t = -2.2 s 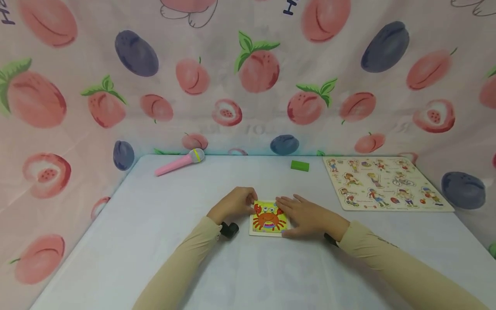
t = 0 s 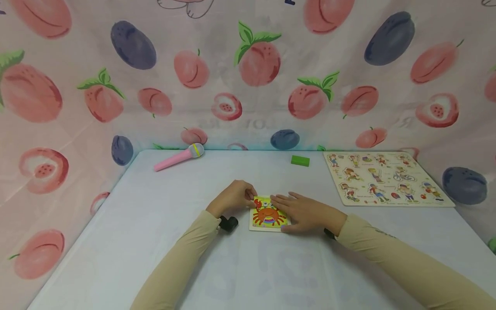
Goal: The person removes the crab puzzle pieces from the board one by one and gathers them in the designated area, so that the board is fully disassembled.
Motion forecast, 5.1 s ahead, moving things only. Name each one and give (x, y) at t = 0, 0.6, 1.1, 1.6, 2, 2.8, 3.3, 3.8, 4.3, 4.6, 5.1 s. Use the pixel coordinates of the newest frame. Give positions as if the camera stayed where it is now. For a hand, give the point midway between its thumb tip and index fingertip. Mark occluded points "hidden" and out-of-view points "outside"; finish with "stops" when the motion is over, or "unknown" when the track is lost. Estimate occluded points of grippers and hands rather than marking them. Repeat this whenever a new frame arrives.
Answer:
puzzle piece with red crab claw: (258, 203) (250, 207) (241, 221) (241, 221) (240, 220) (238, 210) (238, 212) (237, 212) (237, 211) stops
left hand: (257, 202) (252, 198) (244, 208) (248, 218) (244, 211) (236, 211) stops

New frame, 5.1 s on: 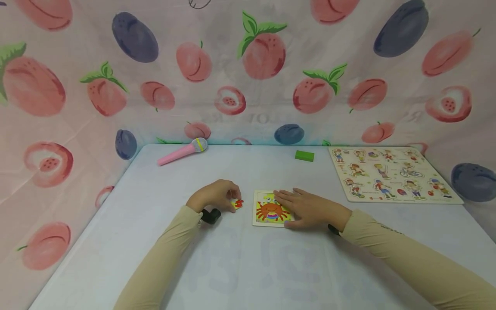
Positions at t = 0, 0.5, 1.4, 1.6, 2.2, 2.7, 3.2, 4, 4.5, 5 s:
puzzle piece with red crab claw: (237, 204) (233, 203) (231, 200) (231, 200) (231, 196) (212, 167) (206, 170) stops
left hand: (238, 206) (237, 205) (232, 198) (232, 198) (227, 196) (210, 171) (204, 172) (258, 191) (261, 205) (266, 199)

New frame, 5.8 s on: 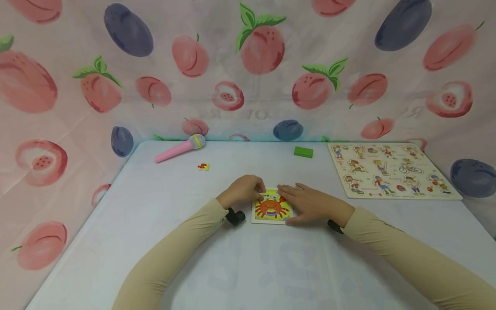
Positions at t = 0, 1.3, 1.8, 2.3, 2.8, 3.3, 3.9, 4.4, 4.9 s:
yellow puzzle piece with crab eyes: (271, 195) (271, 194) (271, 194) (271, 194) (272, 194) (272, 192) (271, 191) (257, 179) (226, 165)
left hand: (265, 196) (266, 196) (266, 196) (266, 195) (267, 195) (270, 193) (270, 192) (256, 179) (226, 165)

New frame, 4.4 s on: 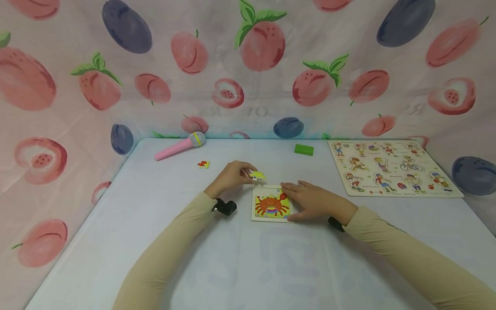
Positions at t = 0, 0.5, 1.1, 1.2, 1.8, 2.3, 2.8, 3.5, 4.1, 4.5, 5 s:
yellow puzzle piece with crab eyes: (257, 177) (227, 163) (218, 162) stops
left hand: (257, 177) (226, 163) (218, 163) (217, 163) (207, 166) (206, 165) stops

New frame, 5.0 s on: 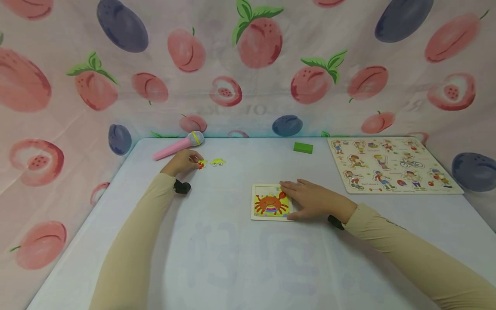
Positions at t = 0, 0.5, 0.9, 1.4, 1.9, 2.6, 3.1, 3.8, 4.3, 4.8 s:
left hand: (202, 164) (219, 159) (262, 182) (278, 193) (278, 190) (276, 188) (276, 193) stops

